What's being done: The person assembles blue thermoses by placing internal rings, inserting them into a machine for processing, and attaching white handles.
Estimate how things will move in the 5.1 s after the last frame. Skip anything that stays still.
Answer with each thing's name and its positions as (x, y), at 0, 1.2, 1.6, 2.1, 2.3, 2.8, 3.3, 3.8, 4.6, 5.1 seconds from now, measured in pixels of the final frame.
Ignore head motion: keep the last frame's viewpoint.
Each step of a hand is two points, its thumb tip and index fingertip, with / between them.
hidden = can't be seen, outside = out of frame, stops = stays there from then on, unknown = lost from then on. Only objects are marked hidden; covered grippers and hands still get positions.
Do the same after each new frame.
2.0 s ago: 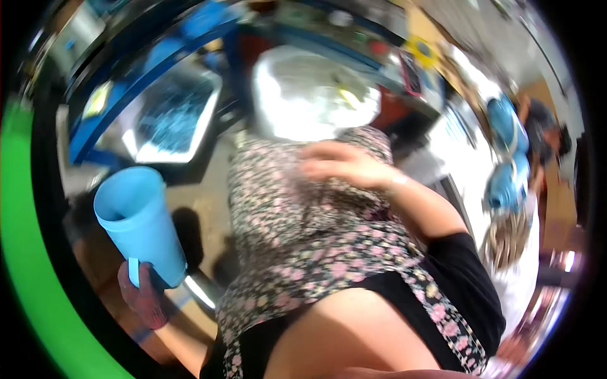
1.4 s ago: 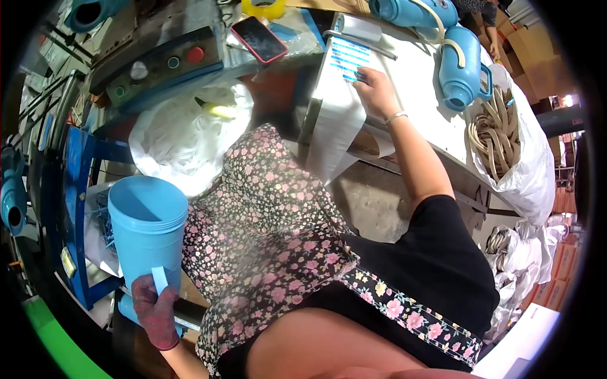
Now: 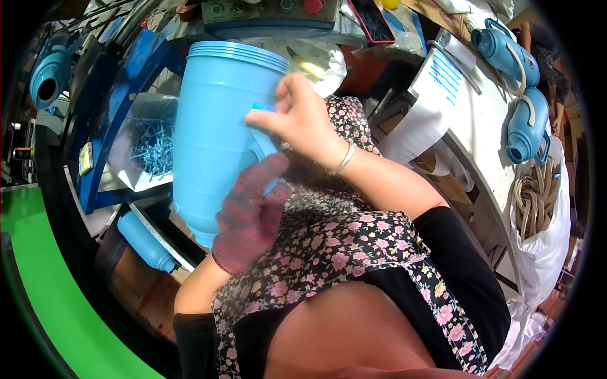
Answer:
blue thermos shell: (223, 142) (115, 205) (168, 181) (186, 204) (186, 175) (142, 146) (100, 205) (264, 190) (285, 173) (323, 205)
yellow-handled knife: (305, 64) (301, 61) (289, 44) (268, 126) (292, 171) (215, 93) (302, 63) stops
translucent white ring: hidden hidden hidden hidden hidden hidden (292, 82) (260, 81) (293, 174) hidden
left hand: (280, 191)/(279, 165) (120, 260)/(106, 249) (137, 239)/(121, 210) (179, 231)/(165, 216) (209, 221)/(205, 207) (138, 190)/(123, 180) (95, 260)/(84, 257) (228, 238)/(208, 194) (290, 208)/(299, 177) (315, 215)/(316, 194)
right hand: (256, 117)/(281, 95) (308, 68)/(301, 59) (301, 50)/(293, 37) (283, 131)/(272, 117) (304, 172)/(296, 161) (235, 93)/(202, 92) (292, 103)/(288, 101) (274, 91)/(275, 84) (352, 195)/(330, 184) (361, 188)/(364, 176)

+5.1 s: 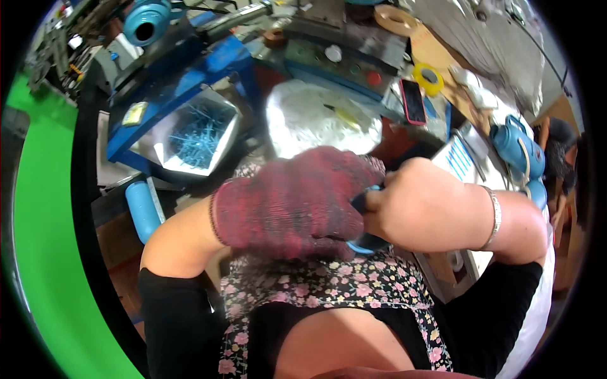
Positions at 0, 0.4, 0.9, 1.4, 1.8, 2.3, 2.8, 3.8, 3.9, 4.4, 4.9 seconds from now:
blue thermos shell: (365, 223) (345, 127) (246, 29) (137, 20) (137, 12) stops
blue thermos shell: (148, 21) (148, 21) (92, 101) (136, 206) (113, 141) (350, 92) (416, 131) outside outside outside outside
blue thermos shell: hidden outside outside outside outside outside outside (278, 165) (293, 164) (324, 184) (403, 194)
small blue-and-white sticker: hidden (285, 95) hidden hidden hidden hidden (377, 127) hidden hidden hidden hidden
left hand: (348, 236)/(354, 217) (184, 58)/(172, 32) (75, 173)/(62, 169) (105, 258)/(95, 250) (104, 184)/(91, 165) (154, 58)/(152, 33) (341, 24)/outside (189, 185)/(181, 159) (201, 177)/(196, 151) (262, 133)/(262, 100) (344, 178)/(374, 165)
right hand: (390, 221)/(395, 212) (471, 111)/(471, 90) (339, 42)/(333, 45) (155, 12)/(155, 22) (125, 107)/(119, 59) (460, 142)/(450, 120) (458, 216)/(442, 193) outside outside (488, 233)/(489, 232) (477, 207)/(484, 202)

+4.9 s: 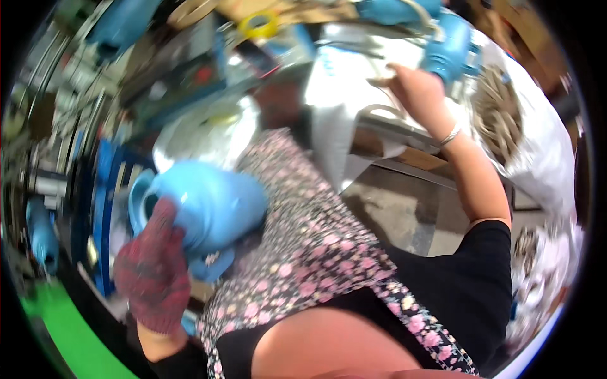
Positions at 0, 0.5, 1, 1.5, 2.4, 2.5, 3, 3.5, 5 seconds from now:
blue thermos shell: (199, 208) (163, 229) (181, 240) (201, 238) (218, 122) (286, 19) (393, 18) stops
blue thermos shell: hidden hidden hidden hidden hidden hidden (211, 367) (231, 369) (168, 177)
translucent white ring: hidden hidden (175, 258) (222, 231) hidden hidden hidden hidden hidden
cream arched handle: (379, 99) (110, 128) (91, 139) (114, 158) (184, 102) hidden hidden hidden (393, 13)
left hand: (166, 232)/(169, 201) (145, 213)/(151, 192) (121, 231)/(119, 207) (149, 242)/(136, 209) (120, 233)/(114, 223) (130, 249)/(124, 243) (183, 287)/(177, 285) (213, 352)/(214, 355) (125, 269)/(118, 237)
right hand: (388, 82)/(391, 71) (103, 92)/(116, 97) (223, 136)/(222, 130) (189, 172)/(176, 164) (295, 42)/(293, 21) (409, 39)/(386, 31) outside (291, 31)/(287, 27) (347, 58)/(344, 50)

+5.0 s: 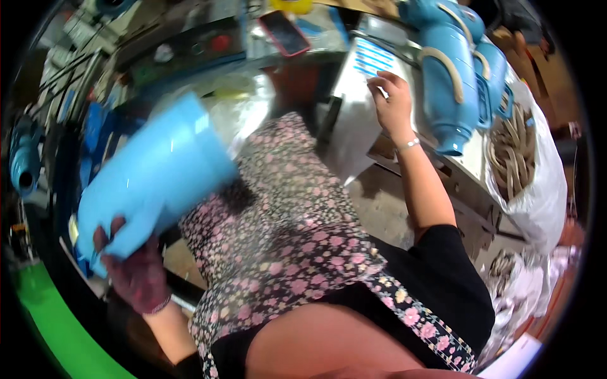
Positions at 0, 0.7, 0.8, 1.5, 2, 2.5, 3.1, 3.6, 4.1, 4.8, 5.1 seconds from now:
blue thermos shell: (156, 185) (57, 265) (57, 250) (121, 252) (125, 257) (126, 259) (87, 232) (73, 265) (93, 248) (125, 253) (136, 251)
yellow-handled knife: (226, 94) (227, 92) (228, 92) (229, 91) (206, 88) (176, 168) (135, 204) (231, 95) stops
translucent white ring: hidden hidden hidden hidden hidden hidden hidden (222, 114) (205, 112) (161, 214) (171, 226)
small blue-and-white sticker: (372, 76) (166, 146) (128, 172) hidden hidden hidden hidden hidden hidden hidden hidden
left hand: (110, 257)/(105, 221) (127, 289)/(99, 253) (122, 303)/(92, 266) (131, 306)/(114, 299) (123, 285)/(110, 272) (143, 279)/(128, 270) (118, 258)/(103, 254) (93, 307)/(84, 308) (123, 295)/(103, 284) (188, 261)/(149, 205) (199, 259)/(169, 219)
right hand: (374, 88)/(375, 79) (162, 152)/(180, 135) (197, 179)/(207, 158) (239, 98)/(236, 94) (221, 85)/(209, 79) (183, 174)/(168, 160) (141, 193)/(131, 198) (227, 125)/(220, 117) (204, 119)/(211, 114) (175, 214)/(164, 204) (215, 214)/(182, 214)

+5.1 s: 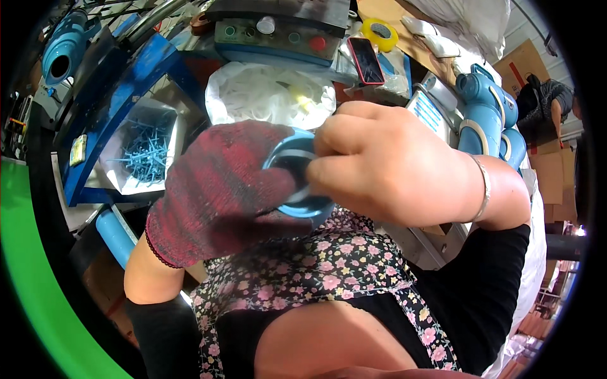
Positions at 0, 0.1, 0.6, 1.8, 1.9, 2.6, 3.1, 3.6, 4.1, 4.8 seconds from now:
blue thermos shell: (66, 47) (66, 47) (66, 47) (66, 47) (66, 47) (30, 239) (10, 193) (357, 116) (342, 23) outside
blue thermos shell: hidden hidden hidden outside outside outside outside outside (91, 63) (177, 207)
blue thermos shell: (302, 180) (292, 178) (313, 205) (268, 92) (258, 78) (51, 61) hidden hidden hidden hidden
translucent white ring: (296, 176) (301, 165) (304, 187) hidden hidden hidden hidden hidden hidden hidden
small blue-and-white sticker: hidden hidden hidden (202, 70) (204, 40) hidden hidden (296, 117) hidden hidden
left hand: (304, 218)/(304, 169) (295, 220)/(294, 168) (300, 227)/(311, 202) (88, 77)/(77, 59) (72, 76)/(60, 65) (52, 311)/(46, 305) (42, 226)/(29, 205) outside unknown
right hand: (345, 180)/(332, 168) (352, 175)/(344, 163) (354, 194)/(352, 183) (384, 63)/(390, 43) (410, 48)/(406, 31) (49, 68)/(66, 71) unknown

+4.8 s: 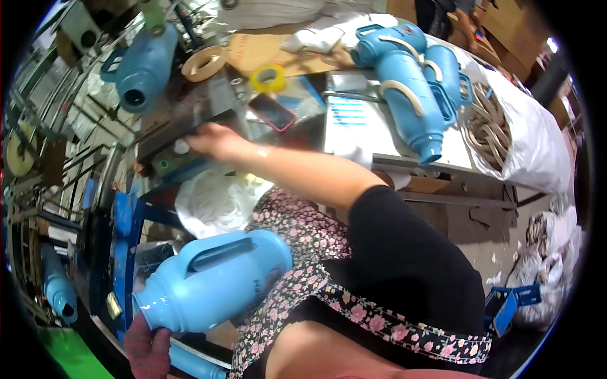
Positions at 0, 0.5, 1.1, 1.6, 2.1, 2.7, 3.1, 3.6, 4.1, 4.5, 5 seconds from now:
blue thermos shell: (216, 282) (219, 247) (253, 233) (251, 234) (254, 233) (261, 237) (254, 243) (273, 248) (283, 237) (281, 244) (274, 247)
blue thermos shell: (410, 102) (413, 100) (438, 51) (416, 62) stops
cream arched handle: (403, 93) (399, 90) (401, 69) (402, 46) stops
cream arched handle: hidden hidden hidden hidden (485, 96) (484, 90) (478, 60) (218, 110) (186, 158) (181, 170) (186, 166)
left hand: (144, 330)/(134, 317) (146, 263)/(140, 252) (200, 261)/(188, 248) (188, 257)/(185, 246) (180, 237)/(177, 228) (214, 270)/(201, 260) (220, 277)/(209, 268) (269, 284)/(251, 270) (295, 269)/(276, 251) (215, 244)/(207, 223) (212, 248)/(188, 234)
right hand: (188, 141)/(196, 133) (422, 143)/(433, 135) (435, 59)/(430, 62) (466, 107)/(469, 105) (486, 108)/(487, 104) (489, 102)/(490, 98) (483, 81)/(483, 77) (276, 113)/(276, 128) (228, 159)/(225, 152) (265, 191)/(255, 181) (286, 162)/(251, 177)

